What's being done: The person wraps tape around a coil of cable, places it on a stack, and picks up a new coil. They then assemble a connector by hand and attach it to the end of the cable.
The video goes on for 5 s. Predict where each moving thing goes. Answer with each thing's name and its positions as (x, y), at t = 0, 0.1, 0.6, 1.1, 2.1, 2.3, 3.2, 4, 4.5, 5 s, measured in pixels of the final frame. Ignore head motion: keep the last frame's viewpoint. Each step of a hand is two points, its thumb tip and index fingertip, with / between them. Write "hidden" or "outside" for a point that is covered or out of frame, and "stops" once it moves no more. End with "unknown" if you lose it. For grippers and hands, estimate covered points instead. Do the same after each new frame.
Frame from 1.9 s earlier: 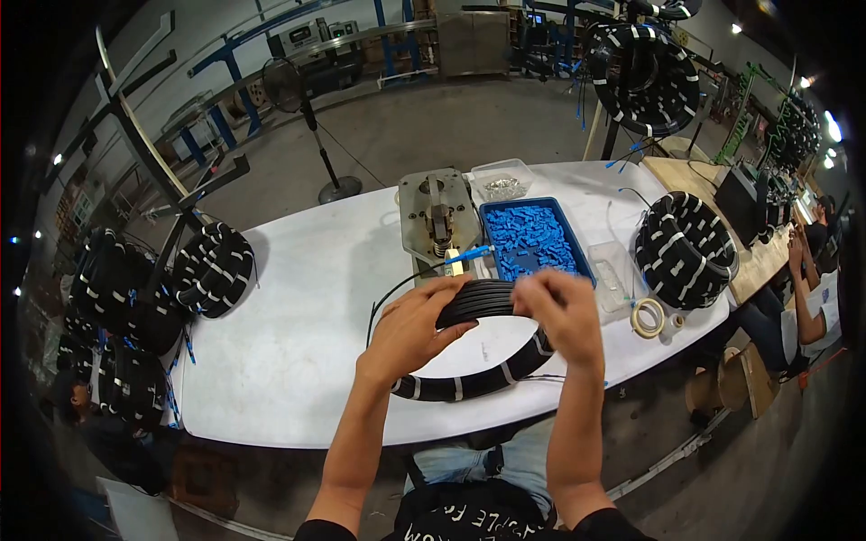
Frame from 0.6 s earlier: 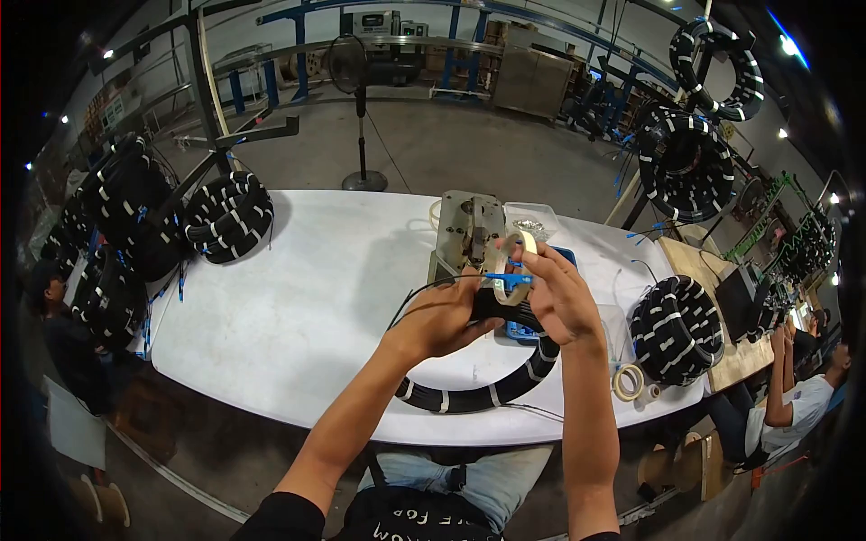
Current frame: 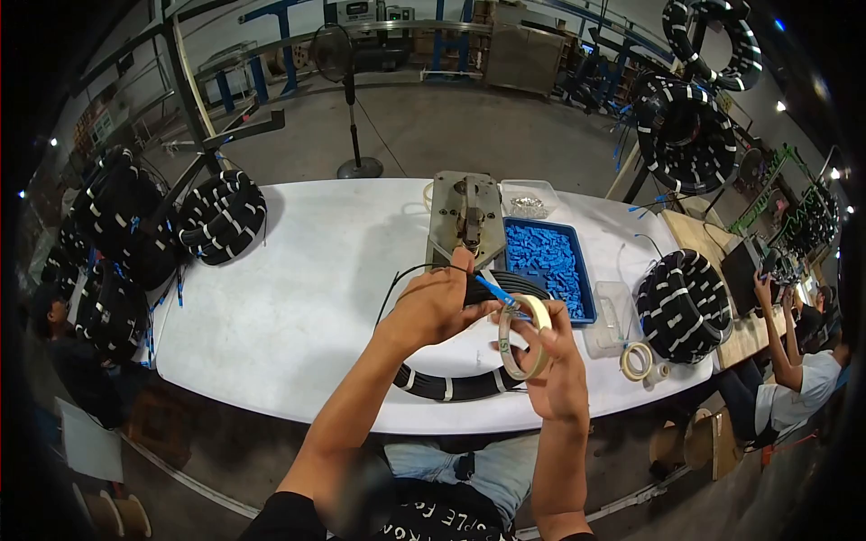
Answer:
black cable coil with white tape bands: (467, 338) (468, 337) (475, 335) (476, 334) (472, 332) (472, 330) (478, 332) (478, 331) (477, 333) (488, 334)
thin roll of masking tape: (525, 335) (517, 345) (521, 367) (507, 363) (481, 359) (473, 356) (475, 325) (462, 324) (464, 315) (462, 331)
left hand: (489, 307)/(464, 269) (489, 306)/(463, 272) (479, 306)/(456, 265) (478, 304)/(461, 265) (472, 297)/(460, 263) (463, 293)/(457, 260) (480, 305)/(472, 262) (473, 300)/(466, 263) (471, 304)/(465, 263) (486, 312)/(483, 266)
right hand: (541, 328)/(531, 307) (532, 342)/(530, 315) (541, 366)/(544, 332) (523, 358)/(529, 324) (480, 365)/(503, 336) (474, 361)/(492, 336) (474, 330)/(497, 299) (472, 313)/(488, 300) (476, 303)/(476, 285) (484, 302)/(483, 289)

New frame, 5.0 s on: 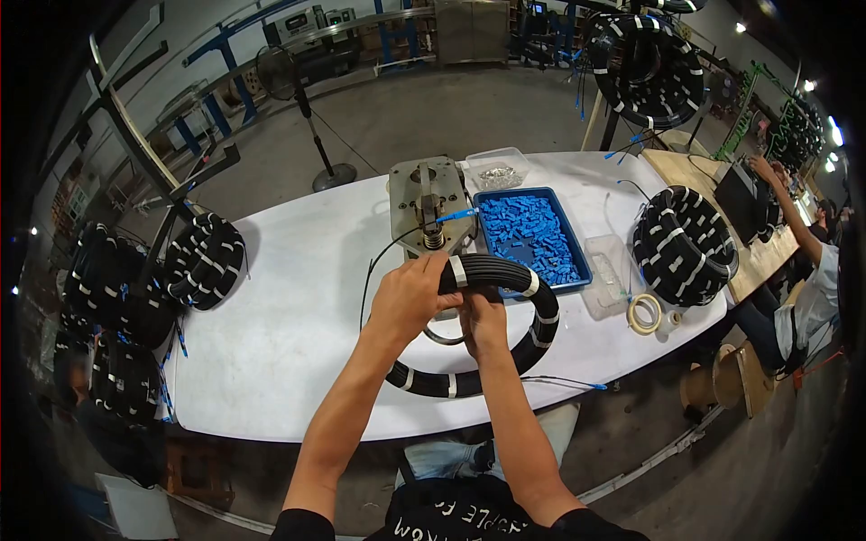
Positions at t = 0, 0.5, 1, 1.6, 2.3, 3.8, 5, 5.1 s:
black cable coil with white tape bands: (467, 325) (464, 326) (466, 328) (456, 338) (513, 364) (615, 383) (710, 264) (715, 248)
thin roll of masking tape: (445, 323) (461, 327) (473, 342) stops
left hand: (460, 301)/(446, 255) (448, 295)/(442, 256) (440, 298)/(438, 262) (404, 317)/(404, 286) (454, 356)/(447, 331) (564, 383)/(557, 359) (690, 226)/(683, 222) (688, 204)/(685, 207)
right hand: (460, 290)/(457, 276) (454, 316)/(457, 318) (450, 338)/(455, 314) (514, 328)/(525, 308) (580, 355)/(597, 335) (662, 448)/(690, 458) (751, 313)/(747, 310) (757, 284)/(753, 283)

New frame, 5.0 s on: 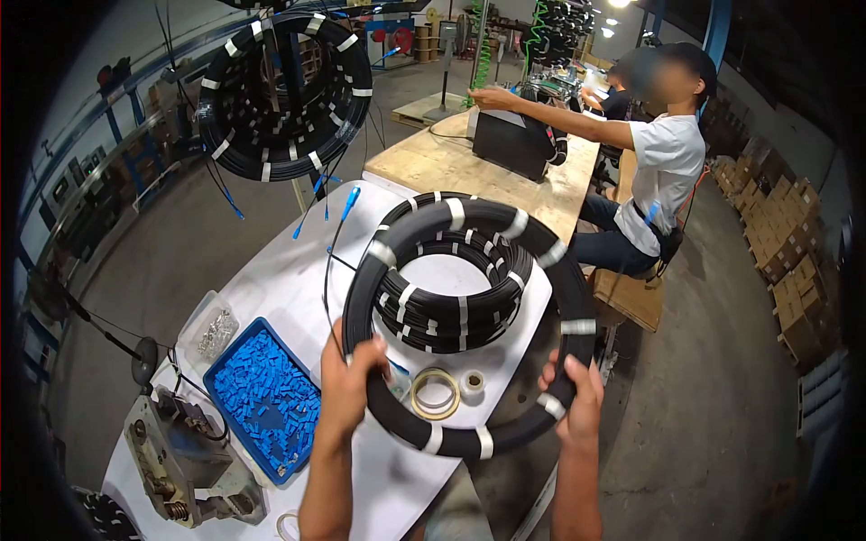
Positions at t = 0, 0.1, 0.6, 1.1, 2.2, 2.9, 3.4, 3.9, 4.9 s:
black cable coil with white tape bands: (468, 327) (467, 291) (451, 242) stops
thin roll of masking tape: (294, 527) (294, 527) (294, 527) (294, 527) (294, 527) (310, 540) outside (327, 540) (434, 386)
left hand: (380, 342)/(375, 328) (375, 286)/(379, 285) (383, 229)/(373, 229) (377, 266)/(348, 255) outside outside outside outside (432, 433)/(417, 398)
right hand: (572, 358)/(564, 349) (565, 307)/(559, 301) (522, 241)/(525, 241) (522, 288)/(522, 278) outside (313, 537)/(307, 526) outside/(312, 540) outside/(332, 528) (445, 428)/(454, 400)

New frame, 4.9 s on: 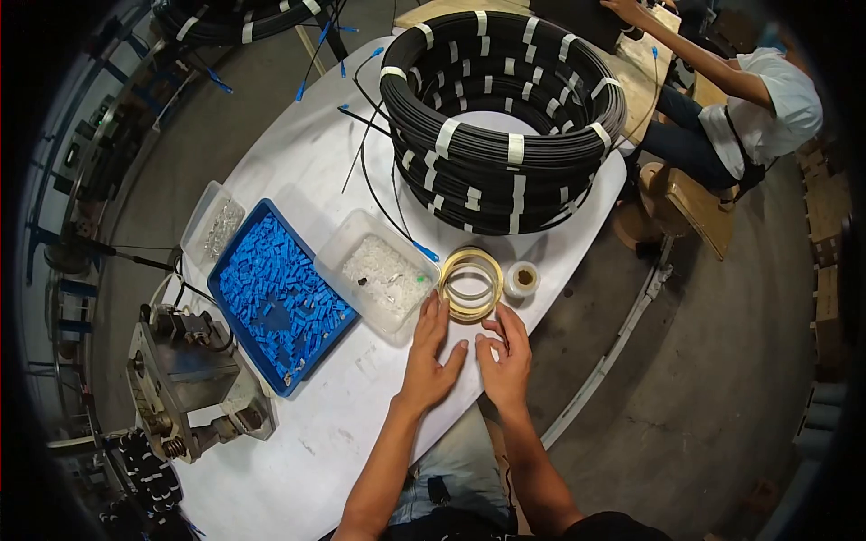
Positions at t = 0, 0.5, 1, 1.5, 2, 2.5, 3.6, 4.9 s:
black cable coil with white tape bands: (143, 473) (143, 473) (143, 473) (143, 473) (143, 473) (143, 473) (143, 475) (282, 510)
left hand: (462, 345)/(446, 298) (419, 421)/(396, 390) (312, 503)/(291, 492) (304, 518)/(294, 515) (303, 519)/(296, 516) (218, 516)/(217, 514) (153, 502)/(160, 506) outside
right hand: (479, 339)/(495, 303) (432, 387)/(430, 377) (317, 475)/(315, 470) (319, 484)/(318, 482) (315, 484)/(312, 479) (227, 484)/(225, 481) (139, 454)/(131, 433) (302, 493)/(281, 460)

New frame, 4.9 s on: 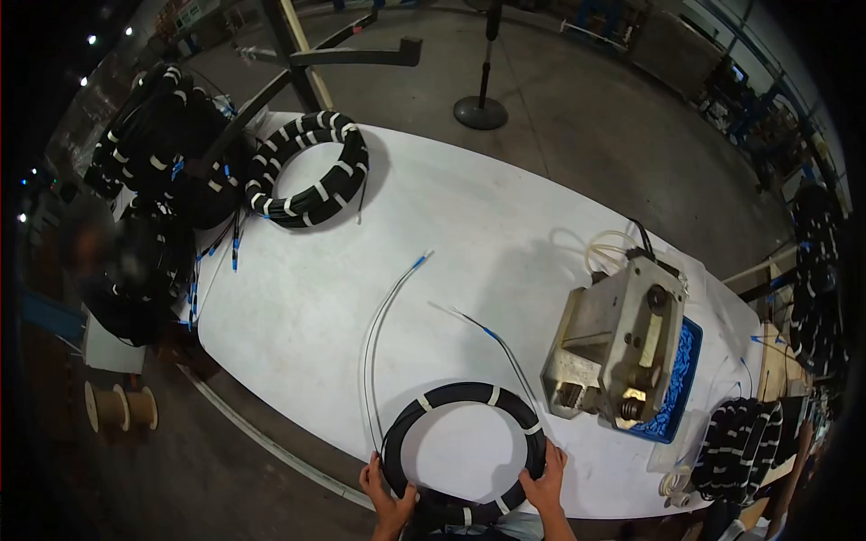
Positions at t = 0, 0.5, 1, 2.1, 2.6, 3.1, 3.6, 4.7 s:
black cable coil with white tape bands: (464, 453) (510, 479) (519, 485) (510, 504) (516, 495) stops
left hand: (408, 489)/(374, 462) (472, 446)/(426, 403) (482, 453)/(447, 426) (484, 475)/(459, 450) (487, 464)/(476, 435) (525, 434)/(520, 417) (520, 429)/(513, 420) (567, 428)/(567, 420)
right hand: (524, 473)/(546, 440) (566, 491)/(588, 458) (565, 444)/(581, 421) (556, 466)/(571, 452) (550, 452)/(563, 437) (549, 452)/(564, 436) (582, 443)/(593, 431) (582, 432)/(581, 429)

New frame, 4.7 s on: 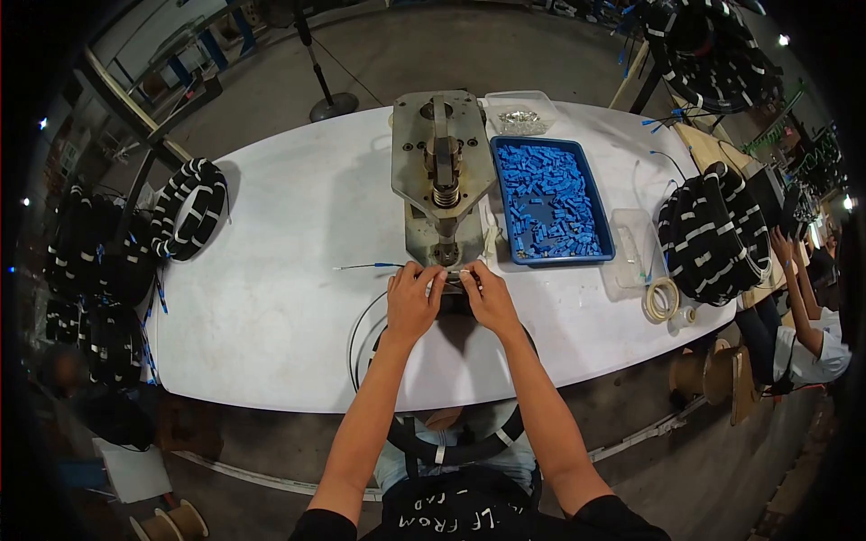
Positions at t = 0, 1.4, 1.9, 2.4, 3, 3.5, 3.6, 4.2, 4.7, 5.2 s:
black cable coil with white tape bands: (453, 379) (435, 361) stops
left hand: (441, 276)/(437, 270) (432, 256)/(426, 258) stops
right hand: (463, 273)/(466, 275) (461, 252)/(456, 263) (460, 251)/(453, 259) stops

